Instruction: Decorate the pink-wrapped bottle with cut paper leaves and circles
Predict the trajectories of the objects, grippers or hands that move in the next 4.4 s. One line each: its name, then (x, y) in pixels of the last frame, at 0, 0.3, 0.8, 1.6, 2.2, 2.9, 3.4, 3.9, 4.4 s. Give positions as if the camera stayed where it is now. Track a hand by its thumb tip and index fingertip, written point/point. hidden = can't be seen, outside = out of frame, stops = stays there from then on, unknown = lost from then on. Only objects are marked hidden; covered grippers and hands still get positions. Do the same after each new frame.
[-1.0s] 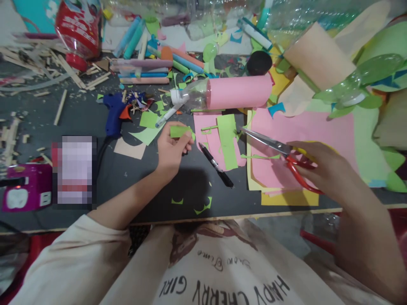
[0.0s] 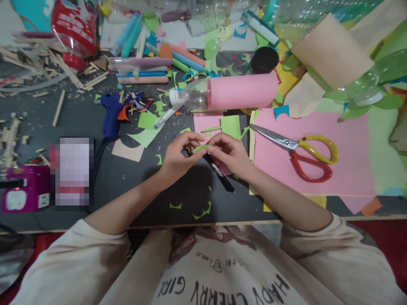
small green paper leaf: (202, 148) (219, 132) (219, 131) (216, 131) (210, 133) (208, 137) (218, 134) (218, 140) (212, 145)
small green paper leaf: hidden (188, 135) (188, 135) (186, 135) (188, 133) (191, 140) (210, 136) (212, 143) (209, 146)
left hand: (209, 150)/(203, 144) (189, 139)/(188, 127) (193, 142)/(188, 134) (181, 138)/(187, 133) (187, 135)/(180, 134) (189, 143)/(192, 143) (200, 148)/(205, 149) (207, 156)/(210, 154) (205, 151)/(208, 155)
right hand: (206, 147)/(211, 150) (225, 129)/(229, 129) (225, 126)/(226, 128) (222, 128)/(222, 131) (218, 137)/(211, 140) (209, 145)/(207, 143) (217, 136)/(225, 128) (213, 140)/(211, 136) (213, 140)/(217, 141)

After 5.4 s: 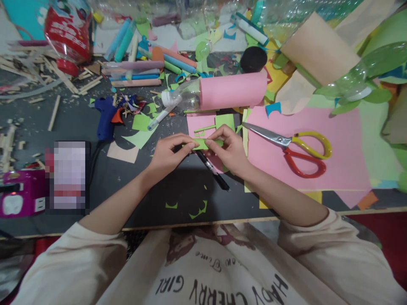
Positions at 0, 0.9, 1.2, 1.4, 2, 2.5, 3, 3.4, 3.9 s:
blue hot glue gun: (106, 113) (106, 113) (106, 113) (106, 113) (113, 112) (135, 121) (152, 128) (158, 132) (160, 132)
left hand: (196, 143)/(196, 149) (195, 143)/(194, 139) (195, 143)/(193, 139) (192, 140)/(192, 136) (131, 116)/(119, 113) unknown

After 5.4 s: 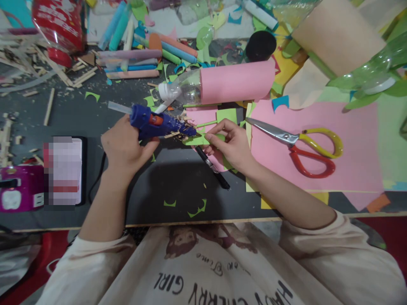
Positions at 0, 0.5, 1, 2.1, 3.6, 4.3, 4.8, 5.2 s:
small green paper leaf: (200, 140) (201, 140) (203, 138) (198, 139) (208, 137) (203, 142) stops
blue hot glue gun: (155, 125) (155, 124) (158, 128) (97, 95) (96, 104) stops
left hand: (152, 138)/(141, 128) (152, 138)/(140, 129) (155, 140)/(144, 130) (115, 121)/(94, 106) (192, 140)/(188, 146) (193, 142)/(189, 148) stops
right hand: (204, 135)/(212, 137) (202, 135)/(212, 138) (205, 133)/(213, 136) (203, 135)/(212, 137) (210, 132)/(222, 147) (207, 141)/(218, 152) stops

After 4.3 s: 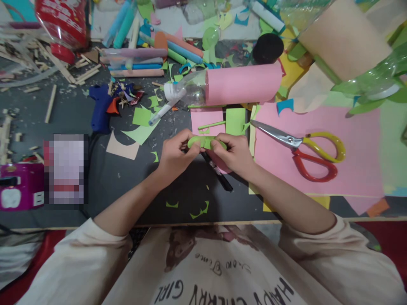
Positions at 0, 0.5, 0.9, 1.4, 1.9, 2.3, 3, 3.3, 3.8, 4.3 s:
small green paper leaf: (196, 142) (198, 143) (199, 143) (198, 139) (205, 144) (210, 146) (209, 146) (205, 140) (202, 147) (204, 149)
left hand: (198, 143)/(194, 149) (197, 144)/(193, 150) (198, 145)/(194, 151) (190, 131)/(196, 144) (202, 139)/(201, 146) (202, 140)/(201, 146) (202, 143)/(198, 146) (203, 139)/(194, 143) (204, 144)/(198, 147) (205, 146)/(199, 148)
right hand: (212, 142)/(223, 153) (211, 142)/(221, 153) (211, 142)/(220, 153) (211, 138)/(221, 151) (209, 142)/(214, 153) (207, 145)/(208, 154) (209, 141)/(210, 150) (219, 133)/(217, 138) (203, 149)/(208, 155) (206, 144)/(208, 149)

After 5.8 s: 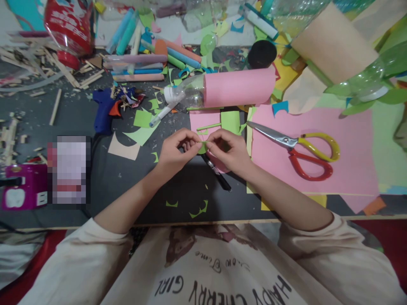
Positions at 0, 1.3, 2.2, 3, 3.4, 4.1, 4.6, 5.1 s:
small green paper leaf: (202, 148) (200, 151) (205, 151) (200, 151) (200, 150) (184, 132) (186, 139) (185, 139)
small green paper leaf: (202, 148) (200, 151) (205, 151) (200, 151) (200, 150) (184, 132) (186, 139) (185, 139)
left hand: (203, 145)/(198, 146) (202, 145)/(199, 150) (181, 125)/(177, 138) (201, 144)/(199, 152) (199, 142)/(195, 148) (184, 124)/(178, 130) (186, 129)/(183, 135) (185, 128)/(181, 134)
right hand: (205, 144)/(206, 147) (204, 145)/(206, 150) (211, 143)/(215, 149) (206, 145)/(209, 151) (205, 144)/(208, 150) (197, 183)/(204, 183) (251, 152)/(247, 143) (283, 133)/(279, 132)

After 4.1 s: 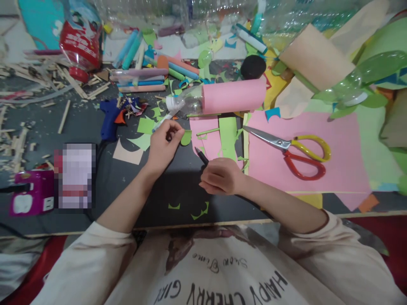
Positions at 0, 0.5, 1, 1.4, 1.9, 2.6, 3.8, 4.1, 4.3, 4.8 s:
pink-wrapped plastic bottle: (219, 98) (219, 98) (219, 98) (211, 99) (213, 91) (216, 78) stops
yellow paper sheet: (299, 201) (299, 201) (299, 201) (299, 201) (299, 201) (299, 201) (292, 202) (271, 205) (234, 191) (199, 155)
black pen: (205, 160) (205, 160) (205, 160) (205, 160) (205, 160) (207, 181) (204, 183) hidden hidden hidden
left hand: (185, 130)/(180, 135) (187, 134)/(184, 139) (186, 133)/(182, 139) (189, 137)/(175, 150) (191, 138)/(178, 152) (215, 172)/(206, 174) (212, 164)/(206, 167) (218, 173)/(213, 175) (219, 175)/(224, 164) (178, 135)/(184, 120)
right hand: (198, 184)/(205, 185) (248, 154)/(244, 146) (277, 136)/(274, 135) (233, 115)/(246, 76) unknown

